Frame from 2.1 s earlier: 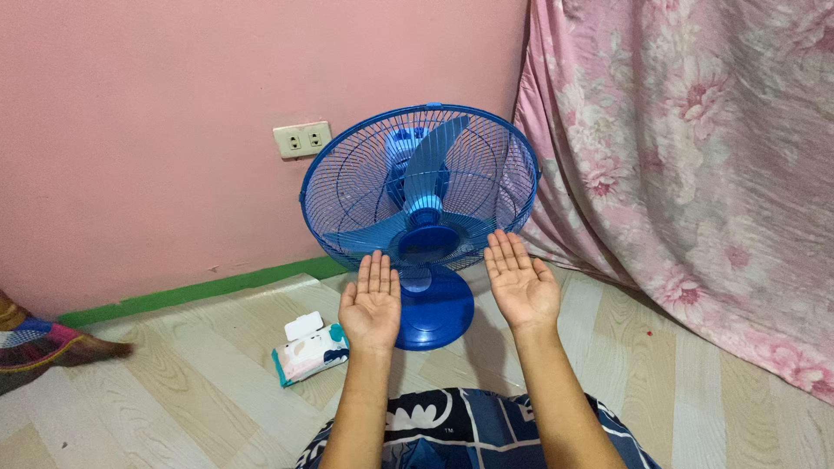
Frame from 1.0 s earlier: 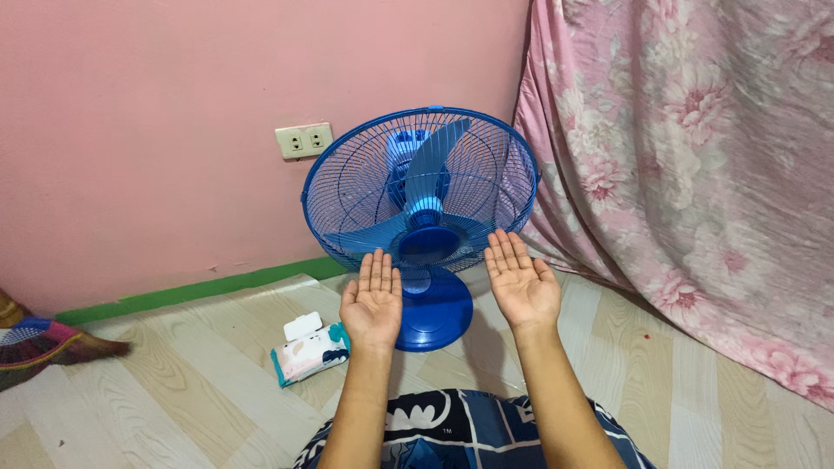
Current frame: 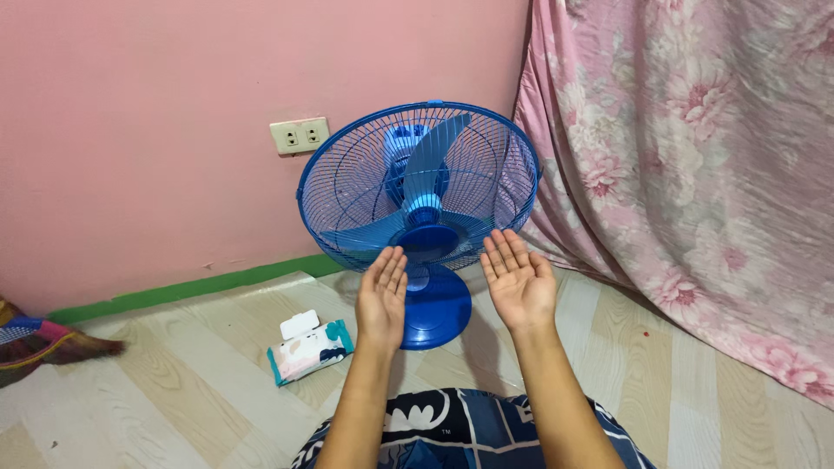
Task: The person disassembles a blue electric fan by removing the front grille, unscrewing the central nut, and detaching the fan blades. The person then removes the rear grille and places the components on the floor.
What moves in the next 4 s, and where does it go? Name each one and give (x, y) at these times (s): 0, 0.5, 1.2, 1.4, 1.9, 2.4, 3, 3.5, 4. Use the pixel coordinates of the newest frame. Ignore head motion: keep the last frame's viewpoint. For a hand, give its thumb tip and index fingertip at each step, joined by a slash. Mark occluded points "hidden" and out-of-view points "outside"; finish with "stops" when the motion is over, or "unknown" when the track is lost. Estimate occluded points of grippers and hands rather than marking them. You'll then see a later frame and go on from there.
left hand: (371, 265)/(391, 247) (438, 268)/(441, 259) (480, 265)/(481, 252) (483, 263)/(483, 250) (498, 260)/(498, 246) (441, 282)/(438, 273) (472, 271)/(470, 260) (545, 248)/(541, 238) (546, 214)/(550, 201)
right hand: (531, 253)/(506, 231) (519, 248)/(500, 237) (513, 249)/(507, 240) (516, 246)/(511, 240) (525, 238)/(531, 231) (530, 230)/(541, 221) (540, 231)/(543, 227) (540, 215)/(541, 213) (540, 206)/(543, 190)

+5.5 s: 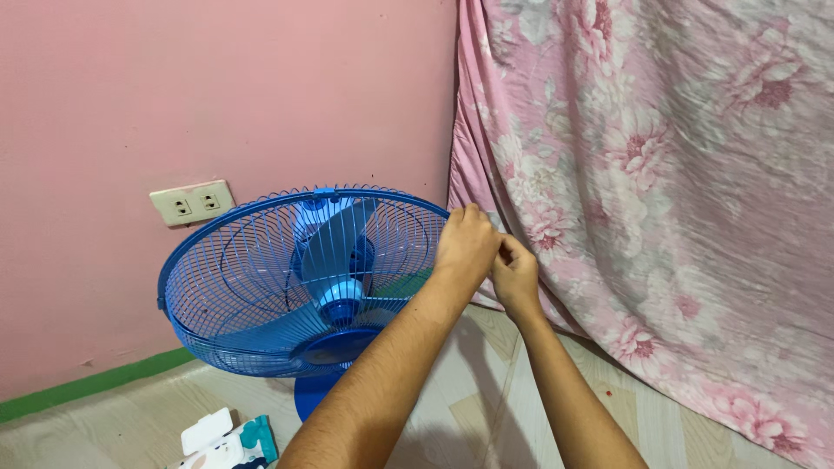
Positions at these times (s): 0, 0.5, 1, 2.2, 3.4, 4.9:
blue front fan grille: (336, 341) (333, 341) (341, 341) (342, 340) (344, 336) (358, 335)
left hand: (485, 241)/(481, 237) (484, 243)/(481, 236) (483, 266)/(483, 257) (254, 358)/(243, 331) (196, 314)/(189, 299) (206, 312)/(203, 296)
right hand: (486, 247)/(484, 239) (491, 250)/(485, 244) (481, 257)/(484, 239) (262, 327)/(255, 313) (147, 333)/(132, 323) (195, 310)/(195, 299)

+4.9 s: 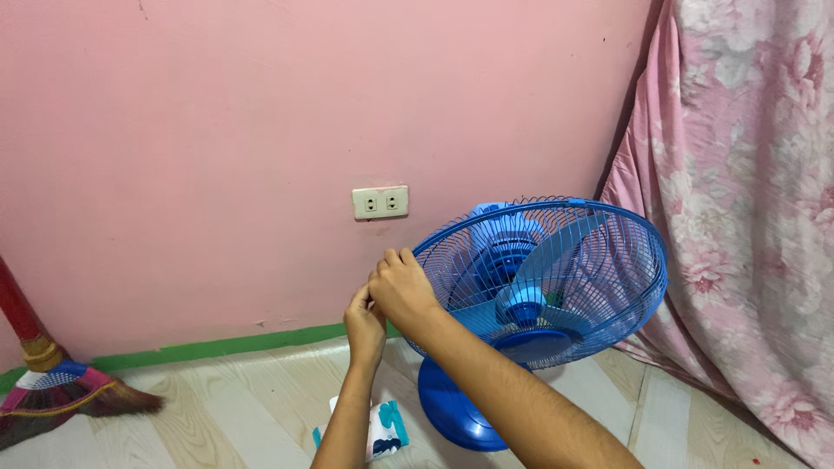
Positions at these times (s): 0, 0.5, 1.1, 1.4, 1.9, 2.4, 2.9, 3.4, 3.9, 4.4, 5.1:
left hand: (384, 293)/(382, 279) (386, 294)/(381, 279) (384, 293)/(384, 282) (383, 296)/(380, 283) (392, 329)/(386, 319) (437, 373)/(428, 361) (465, 393)/(464, 383) (460, 392)/(461, 385) (463, 384)/(464, 379) (501, 376)/(501, 375) (525, 361)/(517, 354)
right hand: (385, 290)/(385, 281) (379, 287)/(380, 283) (378, 284)/(378, 276) (377, 304)/(374, 295) (415, 351)/(408, 335) (477, 383)/(477, 371) (522, 404)/(521, 393) (528, 398)/(526, 390) (532, 381)/(533, 375) (542, 363)/(542, 360) (551, 347)/(543, 347)

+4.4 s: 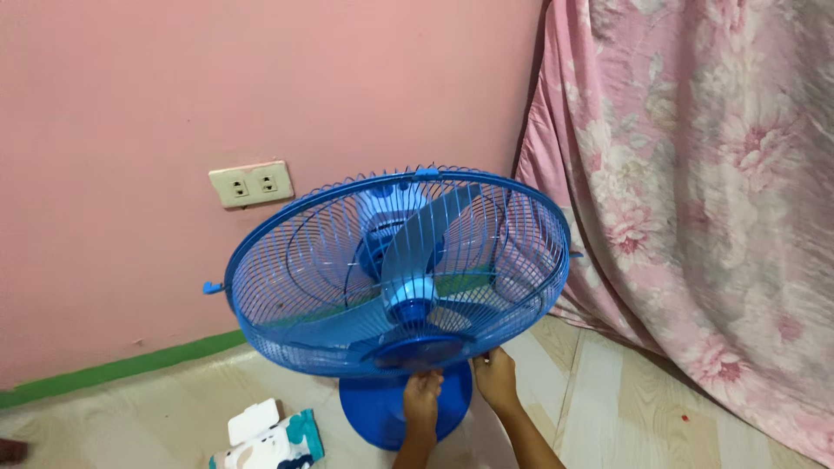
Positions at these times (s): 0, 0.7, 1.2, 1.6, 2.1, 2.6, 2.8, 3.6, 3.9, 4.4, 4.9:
blue front fan grille: (417, 347) (422, 345) (421, 347) (421, 347) (422, 352) (422, 363) (420, 372) (418, 405) (413, 414) (404, 425) (411, 442)
left hand: (436, 368)/(437, 365) (461, 348)/(455, 340) (457, 343)/(452, 333) (451, 348)/(451, 336) (433, 362)/(430, 354) (402, 374)/(393, 365) (377, 383)/(369, 373) (269, 347)/(286, 332) (265, 343)/(274, 331) (257, 334)/(265, 330) (252, 331)/(259, 326)
right hand: (475, 350)/(476, 346) (485, 331)/(478, 331) (481, 329)/(474, 327) (476, 331)/(468, 329) (480, 335)/(476, 331) (498, 338)/(489, 336) (516, 339)/(505, 333) (571, 310)/(553, 297) (574, 286)/(554, 271) (576, 284)/(557, 269) (593, 276)/(569, 262)

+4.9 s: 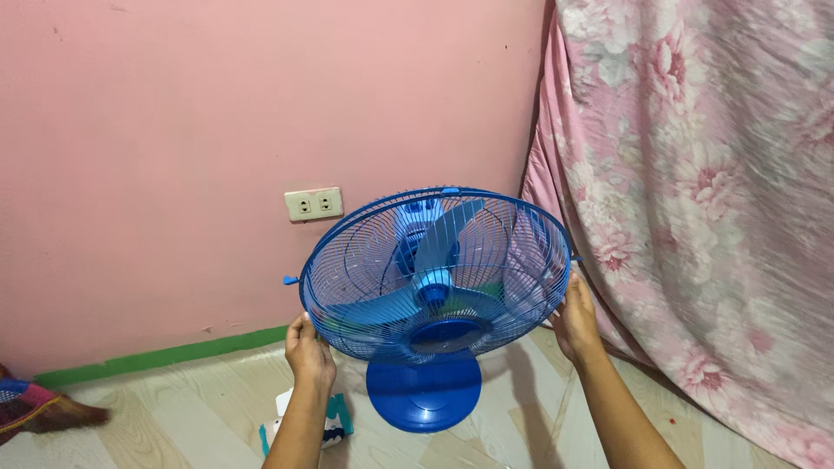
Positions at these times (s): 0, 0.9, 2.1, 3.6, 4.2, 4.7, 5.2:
blue front fan grille: (444, 332) (513, 394) (569, 430) (593, 415) (598, 420) (593, 416) (594, 412)
left hand: (303, 316)/(308, 313) (369, 362)/(372, 360) (435, 361)/(448, 364) (483, 365)/(491, 367) (503, 408)/(503, 404) (502, 403)/(500, 392) (509, 407)/(494, 386)
right hand: (576, 276)/(559, 268) (659, 360)/(640, 343) (705, 425)/(702, 405) (732, 456)/(735, 444) (732, 457)/(735, 444) (714, 460)/(715, 456) (708, 443)/(741, 450)

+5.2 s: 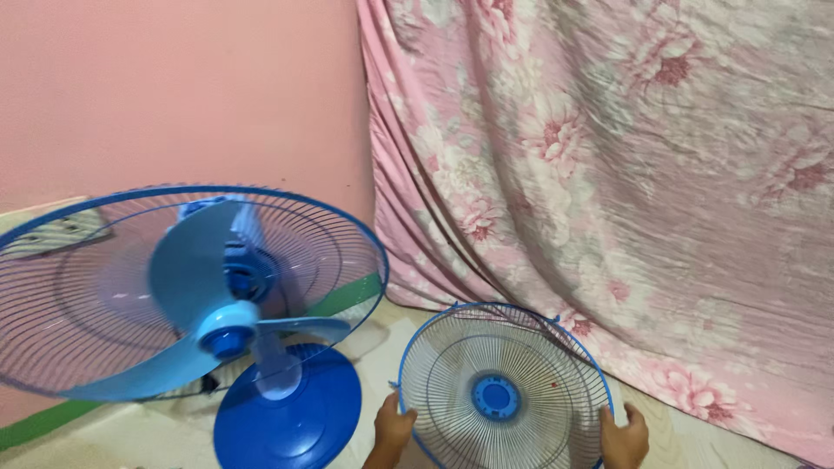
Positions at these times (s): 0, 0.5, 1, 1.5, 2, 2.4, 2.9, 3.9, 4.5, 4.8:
left hand: (413, 409)/(396, 389) (386, 375)/(384, 363) (282, 382)/(285, 370) (181, 381)/(186, 369) (159, 372)/(163, 359) (182, 359)/(181, 347) (225, 339)/(219, 325) (240, 338)/(226, 311) stops
right hand: (601, 396)/(630, 394) (545, 360)/(551, 348) (439, 338)/(437, 328) (382, 317)/(386, 307) (360, 308)/(365, 295) (337, 311)/(341, 300) (274, 348)/(289, 324) (257, 368)/(239, 347) (252, 358)/(264, 337) (252, 359)/(256, 338)

